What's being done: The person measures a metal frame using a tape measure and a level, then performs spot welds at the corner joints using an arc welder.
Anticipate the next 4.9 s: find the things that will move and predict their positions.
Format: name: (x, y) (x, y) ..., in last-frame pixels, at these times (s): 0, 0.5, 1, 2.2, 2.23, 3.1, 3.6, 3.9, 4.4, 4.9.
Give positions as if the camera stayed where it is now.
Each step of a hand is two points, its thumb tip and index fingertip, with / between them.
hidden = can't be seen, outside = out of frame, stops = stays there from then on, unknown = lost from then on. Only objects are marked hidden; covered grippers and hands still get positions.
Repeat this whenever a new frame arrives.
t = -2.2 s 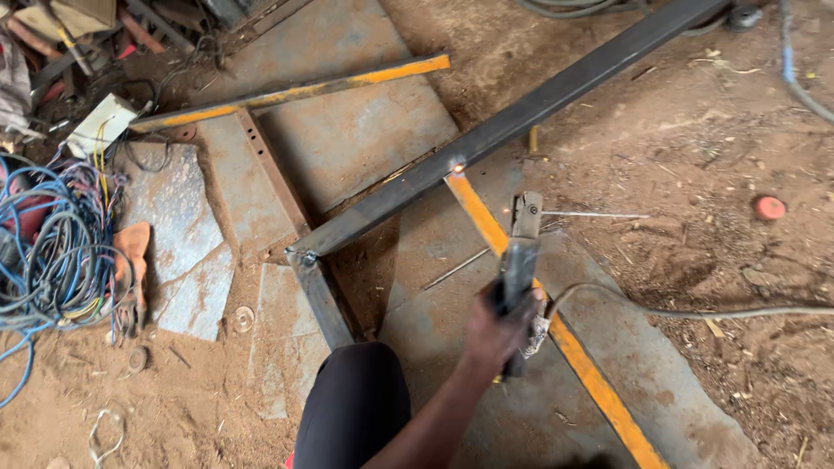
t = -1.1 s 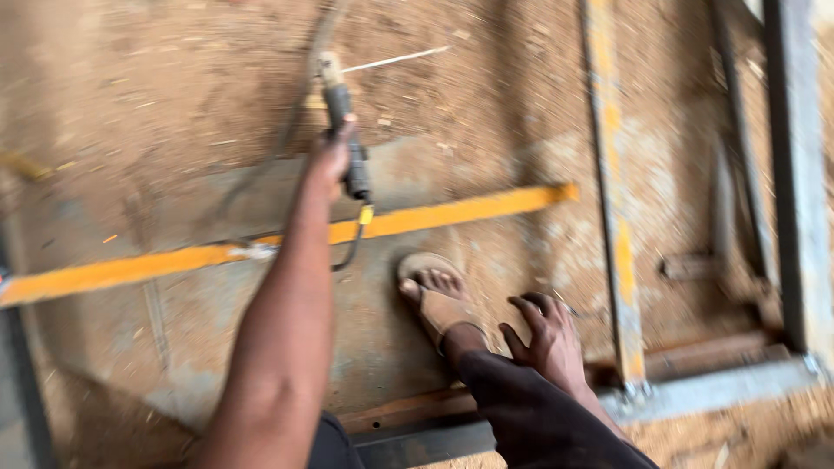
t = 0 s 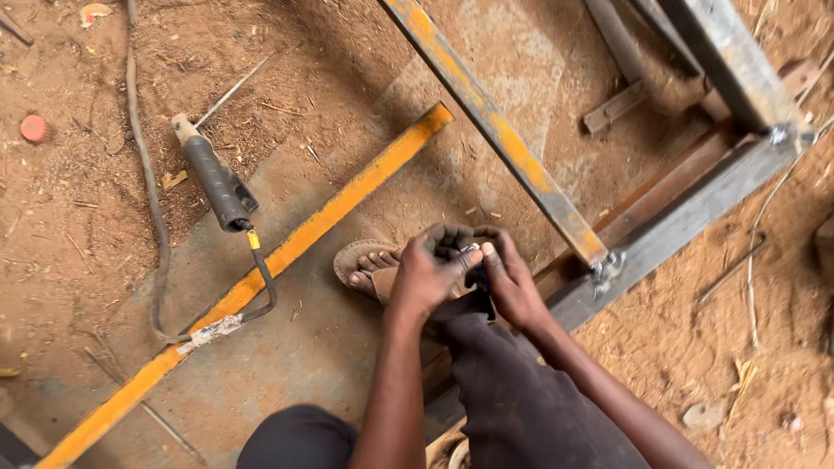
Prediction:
blue and white tape measure: (472, 257) (624, 370) (629, 358) (635, 358) (635, 358) (632, 368) (632, 366) (637, 366) (647, 364) (648, 357)
yellow metal bar: (254, 281) (254, 281) (252, 282) (266, 267) (266, 268) (272, 266) (248, 245) (253, 251) (281, 272) (284, 281)
left hand: (478, 256)/(468, 241) (433, 166)/(422, 145) (385, 196)/(347, 156) (378, 204)/(353, 171) (378, 204)/(353, 171) (374, 205)/(352, 171) (353, 174)/(329, 143) (358, 177)/(333, 145) (378, 201)/(356, 170) (388, 210)/(368, 177)
right hand: (482, 247)/(471, 238) (608, 353)/(602, 349) (609, 333)/(612, 340) (610, 329)/(610, 345) (609, 329)/(610, 345) (610, 335)/(607, 346) (607, 334)/(609, 347) (615, 334)/(612, 345) (436, 290)/(444, 275) (580, 309)/(586, 316)

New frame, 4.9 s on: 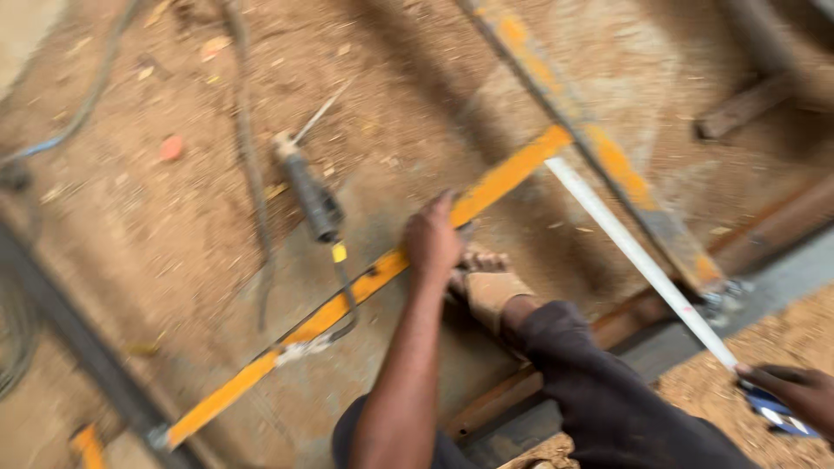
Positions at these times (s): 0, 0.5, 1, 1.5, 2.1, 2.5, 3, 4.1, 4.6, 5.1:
blue and white tape measure: (779, 410) (771, 397) (783, 405) (788, 411) (792, 415) (790, 413) (786, 409) (794, 412) (783, 409) (748, 388)
right hand: (688, 343)/(695, 350) (733, 360)/(729, 371) (740, 365)/(737, 379) (742, 372)/(737, 381) (745, 374)/(738, 380) (746, 372)/(735, 377) (743, 368)/(739, 374) (745, 371)/(739, 378) (752, 371)/(744, 373) (745, 363)/(773, 366)

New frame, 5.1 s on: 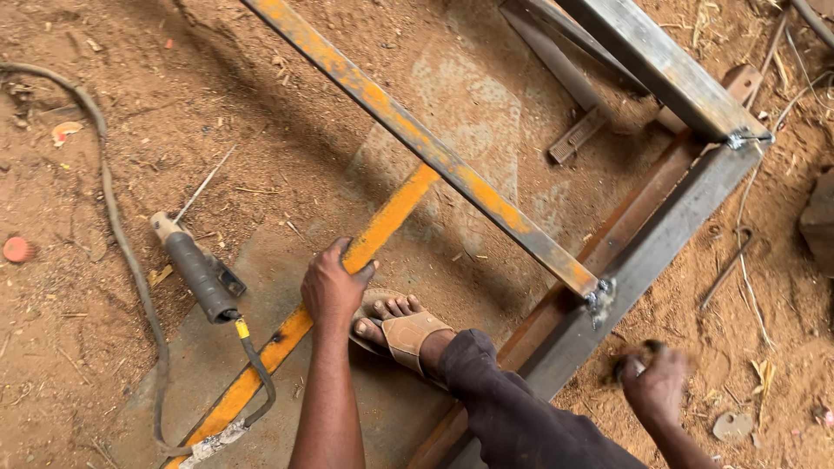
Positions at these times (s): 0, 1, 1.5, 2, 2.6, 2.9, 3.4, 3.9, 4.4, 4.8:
welding electrode holder: (198, 271) (198, 271) (198, 271) (198, 271) (171, 274) (17, 143) (695, 180) (685, 206) (544, 274) (541, 271)
blue and white tape measure: (633, 369) (596, 382) stops
left hand: (375, 269)/(345, 243) (375, 267)/(346, 241) (375, 268)/(349, 242) (373, 263)/(353, 247) (359, 252)/(354, 246) (370, 262)/(345, 240) (378, 266)/(351, 245) stops
right hand: (630, 346)/(650, 343) (431, 173)/(444, 159) (437, 172)/(439, 154) (299, 205)/(303, 179) (166, 296)/(195, 281) (53, 214)/(63, 145) (370, 327)/(369, 300) (411, 335)/(401, 285) (509, 334)/(545, 279) (507, 330)/(541, 276)

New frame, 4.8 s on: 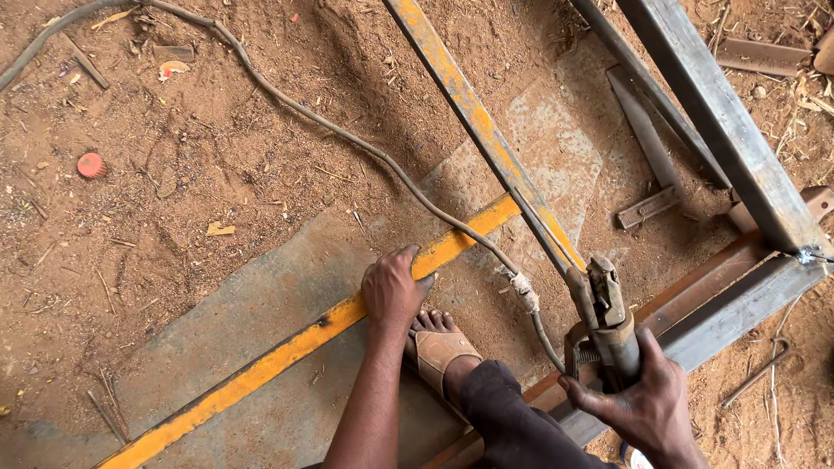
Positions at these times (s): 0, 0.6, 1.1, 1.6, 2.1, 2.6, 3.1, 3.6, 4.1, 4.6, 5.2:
welding electrode holder: (612, 332) (610, 332) (609, 332) (612, 332) (614, 330) (614, 328) (613, 326) (651, 236) (570, 125) (592, 138) (592, 138)
blue and white tape measure: (635, 459) (635, 459) (635, 459) (635, 459) (635, 459) (635, 459) (635, 459) (635, 459) (635, 459) (635, 459) (668, 462)
grey welding cable: (365, 146) (365, 146) (365, 146) (365, 146) (365, 146) (365, 146) (365, 146) (365, 146) (365, 146) (381, 159) (400, 134)
left hand: (430, 279)/(409, 246) (430, 279)/(410, 246) (431, 279)/(409, 247) (433, 279)/(410, 246) (430, 280)/(410, 251) (431, 280)/(412, 247) (431, 281)/(409, 247) (432, 280)/(412, 250) (437, 278)/(413, 246) (445, 221)/(440, 201) (457, 178)/(446, 163)
right hand: (566, 381)/(609, 337) (562, 381)/(606, 339) (562, 380)/(607, 336) (564, 379)/(605, 338) (566, 380)/(607, 339) (568, 376)/(611, 324) (565, 374)/(605, 333) (627, 284)/(671, 244) (596, 146)/(588, 116) (688, 378)/(715, 373) (635, 454)/(665, 436)

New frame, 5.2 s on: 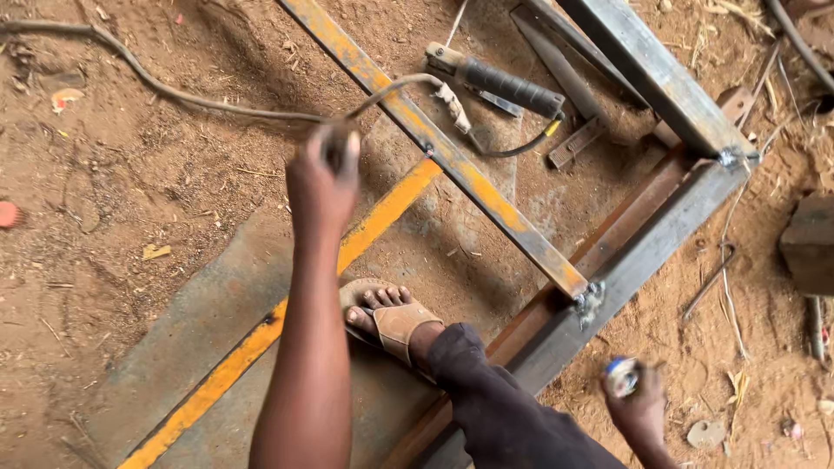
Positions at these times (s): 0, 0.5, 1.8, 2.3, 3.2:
blue and white tape measure: (623, 378) (507, 347) (646, 385) (662, 375) (640, 386)
grey welding cable: (306, 117) (287, 115) stops
left hand: (356, 148)/(343, 136) (489, 330)/(480, 315) (424, 199)/(433, 224) (431, 200)/(441, 223) (451, 218)/(450, 235)
right hand: (601, 378)/(625, 355) (486, 351)/(494, 291) (594, 366)/(593, 372) (604, 361)/(599, 372) (597, 360)/(595, 361)

